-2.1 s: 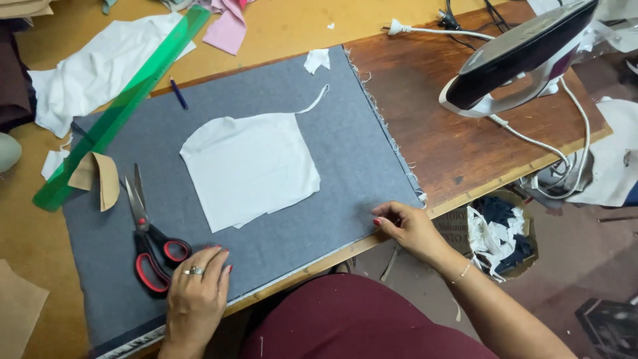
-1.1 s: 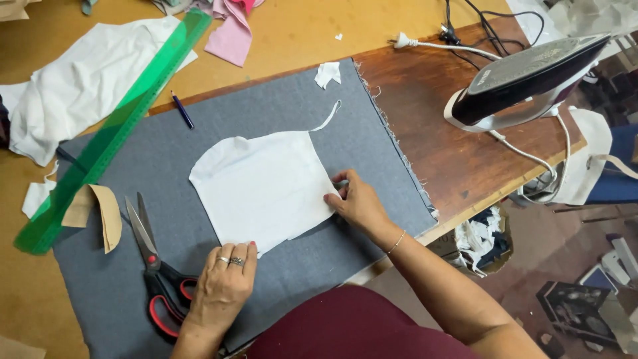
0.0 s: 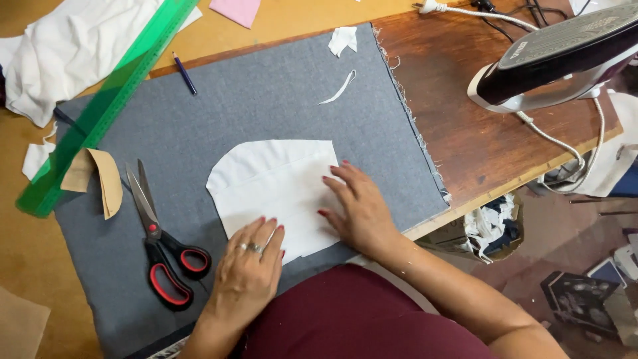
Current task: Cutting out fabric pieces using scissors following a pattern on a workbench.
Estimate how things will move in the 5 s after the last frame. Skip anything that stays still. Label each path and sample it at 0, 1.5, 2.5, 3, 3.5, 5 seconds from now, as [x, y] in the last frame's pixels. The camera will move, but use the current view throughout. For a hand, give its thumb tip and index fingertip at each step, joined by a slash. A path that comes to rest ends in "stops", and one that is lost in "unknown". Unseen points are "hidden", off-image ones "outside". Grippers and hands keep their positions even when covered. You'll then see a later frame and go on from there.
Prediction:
black and red scissors: [158, 241] [169, 234] [316, 308] [412, 141] [395, 138] [378, 140]
left hand: [280, 247]/[284, 228] [178, 245]/[151, 233] [317, 329]/[316, 284] [360, 226]/[340, 185] [362, 227]/[339, 182] [361, 224]/[337, 177]
right hand: [320, 209]/[325, 180] [331, 265]/[326, 256] outside/[331, 326] [433, 156]/[424, 134] [416, 154]/[409, 134] [396, 161]/[388, 137]

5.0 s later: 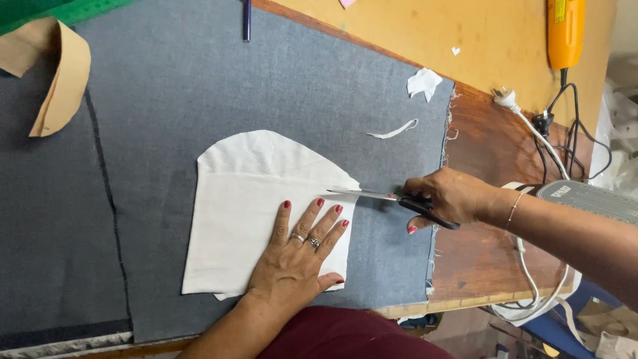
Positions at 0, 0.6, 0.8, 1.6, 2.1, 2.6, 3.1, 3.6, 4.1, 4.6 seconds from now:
black and red scissors: [401, 199] [386, 195] [397, 193] [383, 192] [373, 189] [358, 189] [345, 189] [332, 184] [315, 184] [297, 177]
right hand: [409, 232]/[408, 200] [394, 228]/[399, 194] [407, 224]/[411, 192] [391, 225]/[397, 191] [383, 221]/[383, 185] [369, 223]/[373, 186] [357, 226]/[358, 187] [347, 219]/[345, 182] [332, 215]/[325, 181] [313, 210]/[303, 168]

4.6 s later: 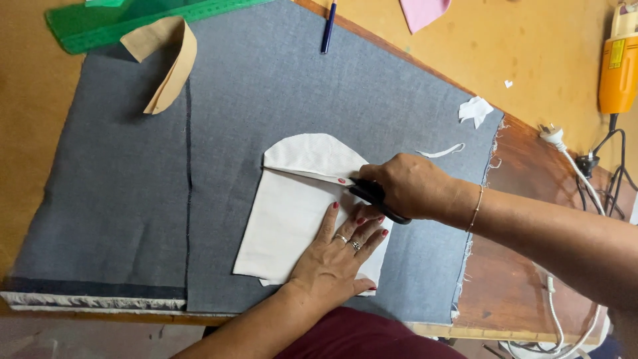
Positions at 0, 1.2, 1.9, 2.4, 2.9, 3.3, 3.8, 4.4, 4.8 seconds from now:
black and red scissors: [348, 182] [383, 151] [452, 261] [454, 268] [440, 250] [437, 246] [437, 240] stops
curved white fabric offcut: [311, 154] [321, 154] [428, 139] stops
left hand: [378, 286]/[387, 228] [372, 299]/[388, 240] [384, 267]/[386, 207] [365, 294]/[377, 245] [364, 291]/[379, 265] [358, 259]/[370, 233] [321, 246]/[320, 197] [352, 252]/[369, 199] [351, 253]/[362, 189]
right hand: [360, 216]/[353, 175] [402, 175]/[400, 154] [448, 302]/[450, 264] [453, 302]/[464, 286] [445, 288]/[442, 261] [443, 283]/[438, 256] [446, 277]/[439, 250] [444, 273]/[441, 248] [446, 263]/[446, 243]

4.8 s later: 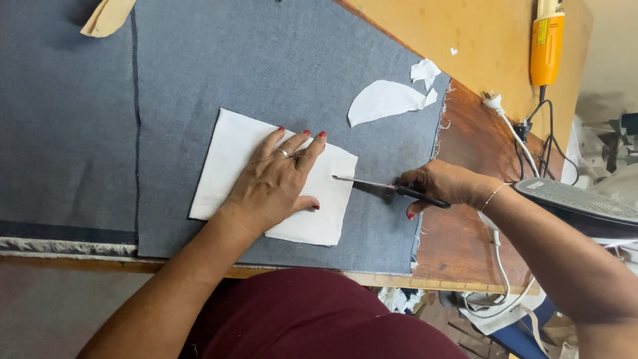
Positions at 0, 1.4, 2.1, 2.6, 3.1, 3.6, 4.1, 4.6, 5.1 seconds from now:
black and red scissors: [395, 188] [374, 183] [361, 177] [351, 177] [346, 176] [335, 172] [320, 167] [310, 163] [303, 161]
left hand: [314, 204]/[321, 136] [303, 197]/[315, 124] [246, 192]/[233, 98] stops
right hand: [404, 213]/[403, 196] [382, 211]/[391, 194] [374, 212]/[379, 188] [363, 213]/[377, 189] [359, 213]/[369, 190] [346, 210]/[339, 181] [332, 207]/[321, 175] [322, 203]/[320, 173] [316, 201]/[314, 171]

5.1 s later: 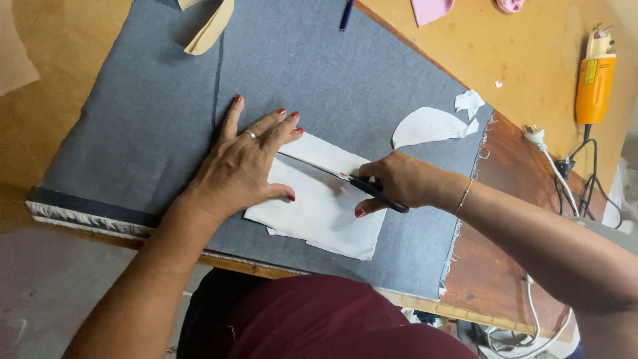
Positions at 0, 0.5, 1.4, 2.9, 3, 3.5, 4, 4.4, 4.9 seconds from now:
black and red scissors: [349, 178] [381, 182] [444, 234] [432, 196] [431, 195] [432, 197] [421, 192] [413, 188] [408, 184]
left hand: [291, 201]/[297, 116] [291, 204]/[299, 115] [330, 167]/[334, 151] [375, 251]/[381, 192] stops
right hand: [358, 217]/[358, 188] [386, 224]/[398, 196] [437, 261]/[445, 243] [434, 223]/[443, 208] [435, 222]/[444, 206] [438, 222]/[446, 208] [426, 220]/[435, 203] [419, 216]/[429, 198] [416, 213]/[426, 197]

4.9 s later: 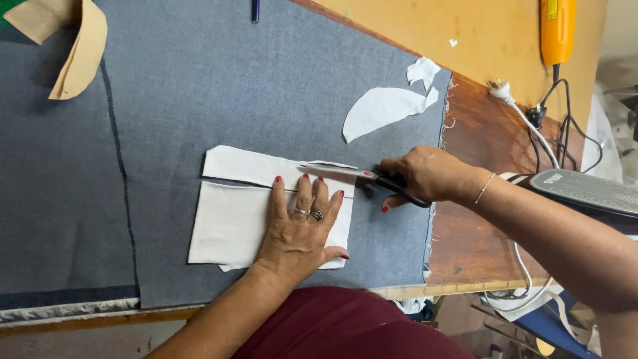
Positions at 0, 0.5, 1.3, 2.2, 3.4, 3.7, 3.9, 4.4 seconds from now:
black and red scissors: [371, 176] [365, 176] [421, 192] [446, 290] outside outside [364, 351] [329, 355]
folded white fabric strip: [278, 171] [278, 171] [278, 171] [281, 169] [236, 109] stops
left hand: [345, 255]/[339, 194] [345, 254]/[339, 193] [328, 193]/[330, 175] [264, 173]/[252, 168] [277, 234]/[285, 209] [255, 288]/[284, 223] [256, 292]/[276, 223] [286, 246]/[311, 219]
right hand: [384, 206]/[392, 185] [376, 205]/[382, 182] [399, 224]/[411, 209] [427, 318]/[433, 298] outside outside outside outside

